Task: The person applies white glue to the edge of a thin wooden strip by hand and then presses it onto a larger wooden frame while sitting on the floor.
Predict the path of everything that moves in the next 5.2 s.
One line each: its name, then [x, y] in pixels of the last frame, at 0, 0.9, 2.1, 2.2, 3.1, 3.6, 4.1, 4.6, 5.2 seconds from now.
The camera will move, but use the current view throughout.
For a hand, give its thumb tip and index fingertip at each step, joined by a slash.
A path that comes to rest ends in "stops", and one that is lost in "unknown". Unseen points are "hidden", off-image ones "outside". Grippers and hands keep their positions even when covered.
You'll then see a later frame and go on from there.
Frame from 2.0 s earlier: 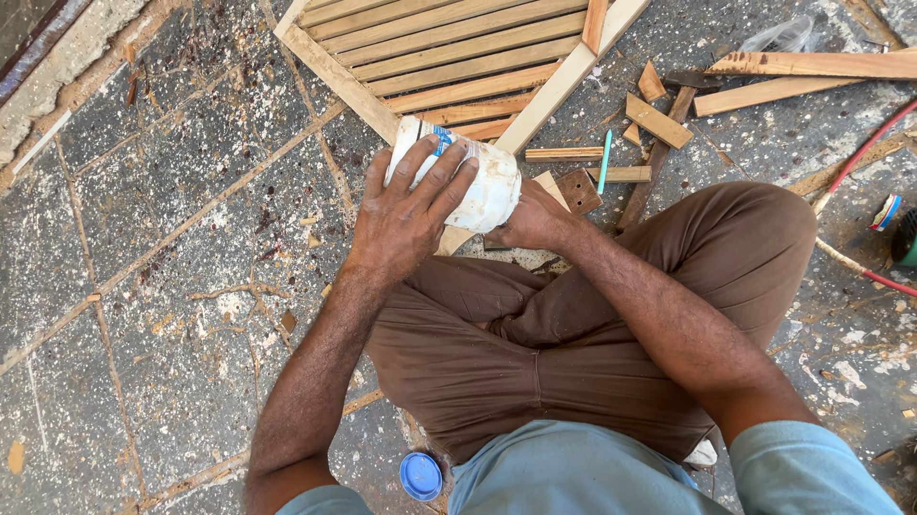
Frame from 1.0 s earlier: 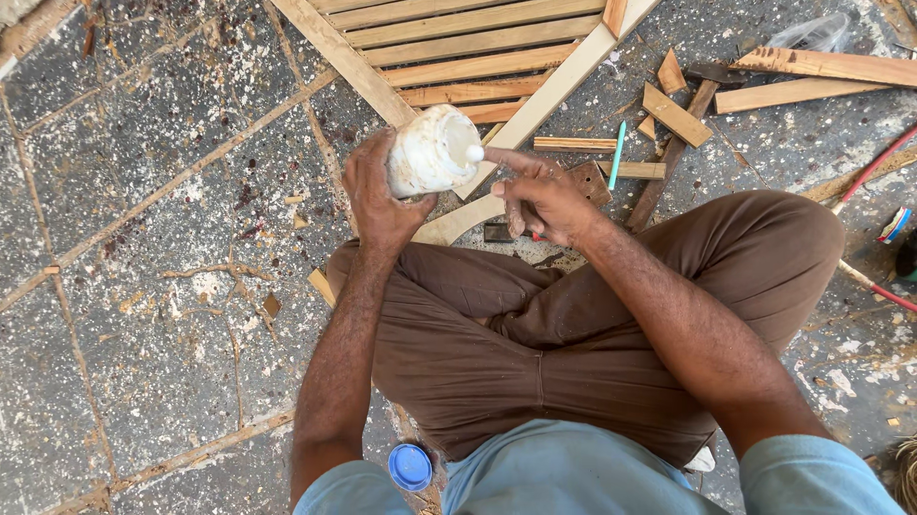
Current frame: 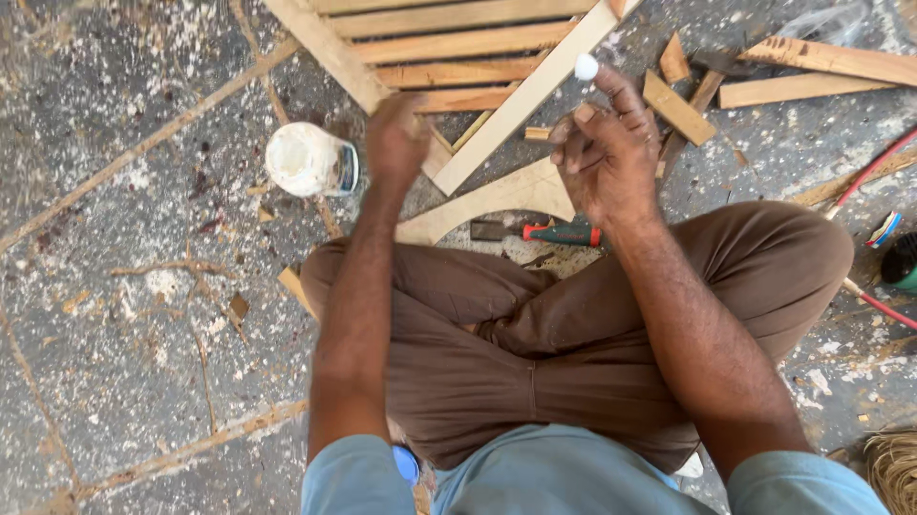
short mitred wooden strip: [458, 100] [487, 105] [498, 156] [501, 156] [507, 166] [503, 171] [500, 170] [417, 154] [405, 165]
left hand: [421, 117]/[416, 94] [493, 143]/[478, 101] [499, 195]/[488, 151] [500, 197]/[490, 152] [505, 203]/[499, 162] [505, 206]/[497, 164] [501, 202]/[494, 160] [400, 169]/[402, 142] [382, 184]/[377, 169]
right hand: [588, 108]/[587, 66] [576, 127]/[578, 71] [573, 149]/[526, 121] [572, 144]/[526, 116] [585, 137]/[536, 104] [576, 146]/[519, 130] [569, 157]/[516, 133] [543, 182]/[520, 140] [510, 214]/[504, 129]

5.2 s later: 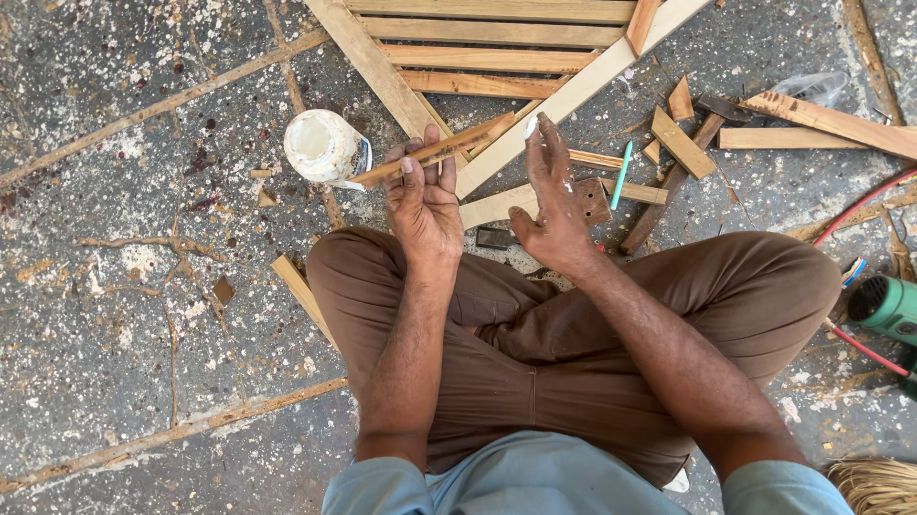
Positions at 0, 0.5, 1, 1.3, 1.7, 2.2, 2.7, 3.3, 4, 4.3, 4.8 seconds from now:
short mitred wooden strip: [431, 152] [446, 162] [445, 159] [445, 161] [448, 160] [446, 161] [448, 163] [440, 165] [433, 169] stops
left hand: [407, 165]/[403, 151] [427, 172]/[420, 158] [422, 172]/[415, 153] [421, 174]/[416, 156] [420, 174]/[416, 156] [418, 174]/[416, 155] [422, 176]/[418, 156] [427, 178]/[414, 159] [443, 182]/[416, 146] stops
right hand: [520, 213]/[532, 128] [533, 200]/[524, 128] [548, 187]/[522, 129] [543, 188]/[516, 132] [562, 177]/[543, 110] [562, 182]/[542, 120] [547, 179]/[512, 135] [567, 178]/[551, 115] [574, 166]/[521, 143] [575, 177]/[531, 143] [571, 174]/[525, 140]

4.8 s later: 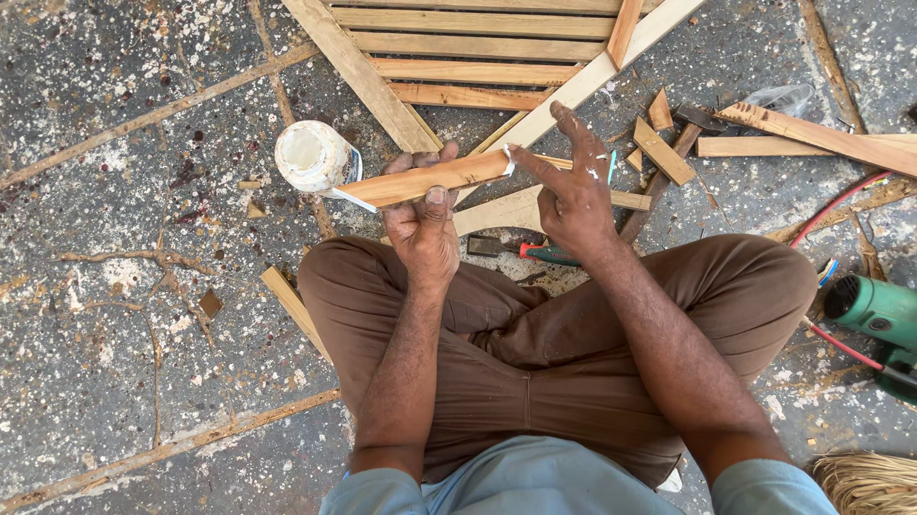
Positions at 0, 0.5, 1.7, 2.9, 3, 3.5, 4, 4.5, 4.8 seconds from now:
left hand: [437, 193]/[412, 155] [436, 193]/[411, 155] [432, 189]/[408, 155] [411, 184]/[396, 165] [411, 183]/[397, 165] [428, 185]/[404, 155] [433, 187]/[408, 154] [440, 187]/[416, 151] [444, 188]/[420, 152]
right hand: [557, 183]/[514, 150] [565, 178]/[521, 152] [556, 193]/[507, 172] [530, 216]/[511, 142] [528, 219]/[500, 153] [552, 197]/[514, 138] [569, 185]/[526, 146] [572, 173]/[526, 141] [576, 173]/[535, 137]

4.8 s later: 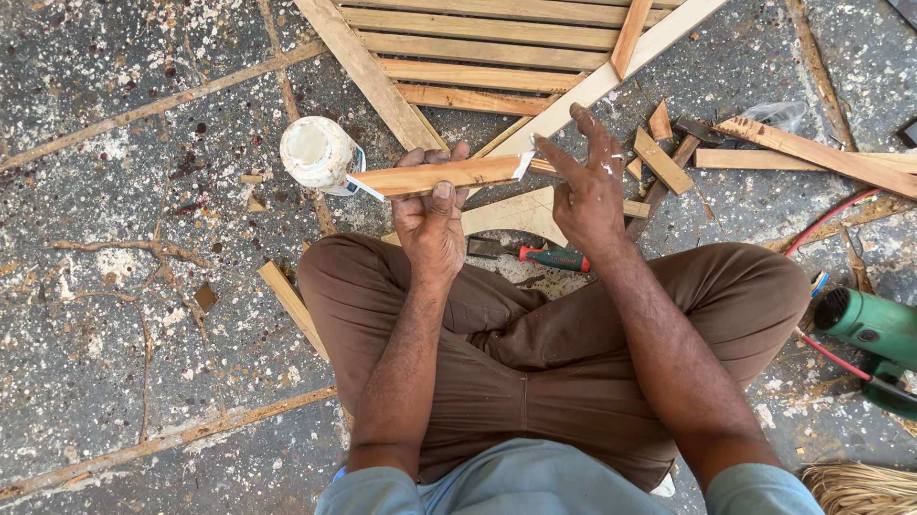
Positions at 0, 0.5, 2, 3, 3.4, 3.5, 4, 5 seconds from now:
short mitred wooden strip: [440, 176] [438, 177] [487, 209] [488, 215] [490, 217] [491, 214] [491, 212] [503, 213]
left hand: [445, 190]/[422, 154] [446, 189]/[422, 152] [473, 200]/[505, 166] [473, 198]/[514, 163] [473, 200]/[518, 164] [471, 199]/[517, 158] [471, 195]/[522, 157] [486, 196]/[528, 159]
right hand: [572, 182]/[535, 145] [568, 184]/[524, 159] [562, 177]/[495, 143] [573, 148]/[507, 121] [567, 139]/[508, 125] [592, 129]/[524, 107] [603, 116]/[537, 98] [600, 115]/[534, 93]

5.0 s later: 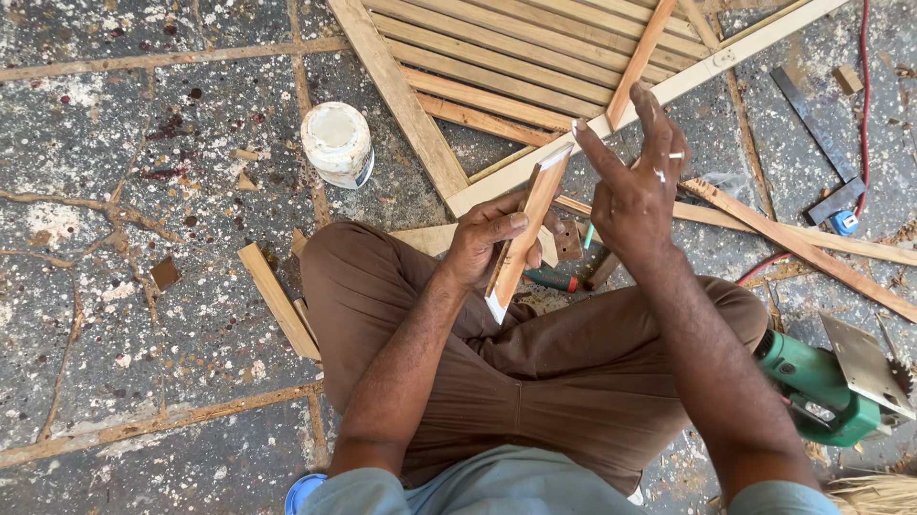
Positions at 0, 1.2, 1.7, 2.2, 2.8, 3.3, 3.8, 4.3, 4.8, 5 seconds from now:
short mitred wooden strip: [526, 233] [523, 234] [498, 195] [479, 182] [478, 185] [531, 220] [525, 232] stops
left hand: [520, 214]/[549, 191] [518, 213]/[547, 193] [485, 187]/[498, 159] [463, 183]/[452, 156] [464, 188]/[449, 162] [521, 220]/[543, 193] [515, 220]/[543, 191] [514, 217]/[543, 202] [517, 219]/[546, 194] [517, 217]/[547, 194]
right hand: [614, 165]/[572, 135] [603, 173]/[569, 159] [601, 221]/[570, 199] [547, 282]/[583, 233] [510, 283]/[540, 224] [589, 215]/[560, 163] [610, 177]/[556, 147] [581, 183]/[550, 150] [604, 169]/[562, 144] [623, 165]/[577, 136]

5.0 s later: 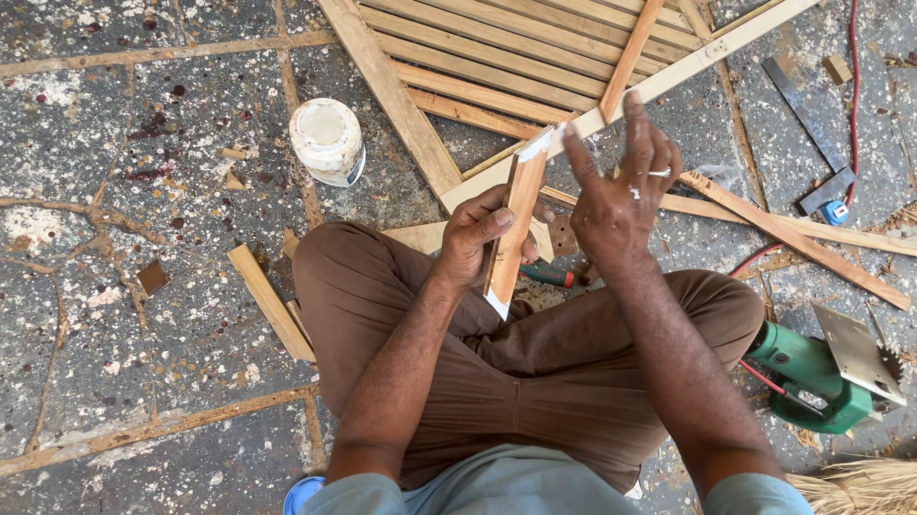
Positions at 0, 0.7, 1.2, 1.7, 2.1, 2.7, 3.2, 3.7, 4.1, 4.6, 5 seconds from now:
short mitred wooden strip: [516, 225] [515, 224] [532, 215] [528, 216] [526, 214] [495, 145] [454, 131] [440, 146] [437, 147] [501, 127] [519, 135]
left hand: [504, 211]/[533, 187] [507, 212]/[533, 193] [527, 223]/[541, 183] [529, 228]/[534, 182] [526, 225]/[532, 183] [510, 175]/[489, 150] [459, 147]/[471, 121] [442, 153]/[461, 145] [441, 152]/[458, 149] [505, 111]/[507, 118] [518, 108]/[527, 130]
right hand: [606, 158]/[561, 129] [547, 175]/[522, 157] [619, 167]/[581, 133] [619, 168]/[577, 142] [600, 188]/[563, 154] [586, 141]/[590, 88] [594, 126]/[609, 85] [583, 133]/[588, 95] [577, 137]/[583, 102] [575, 142]/[576, 96] [575, 149]/[560, 91]

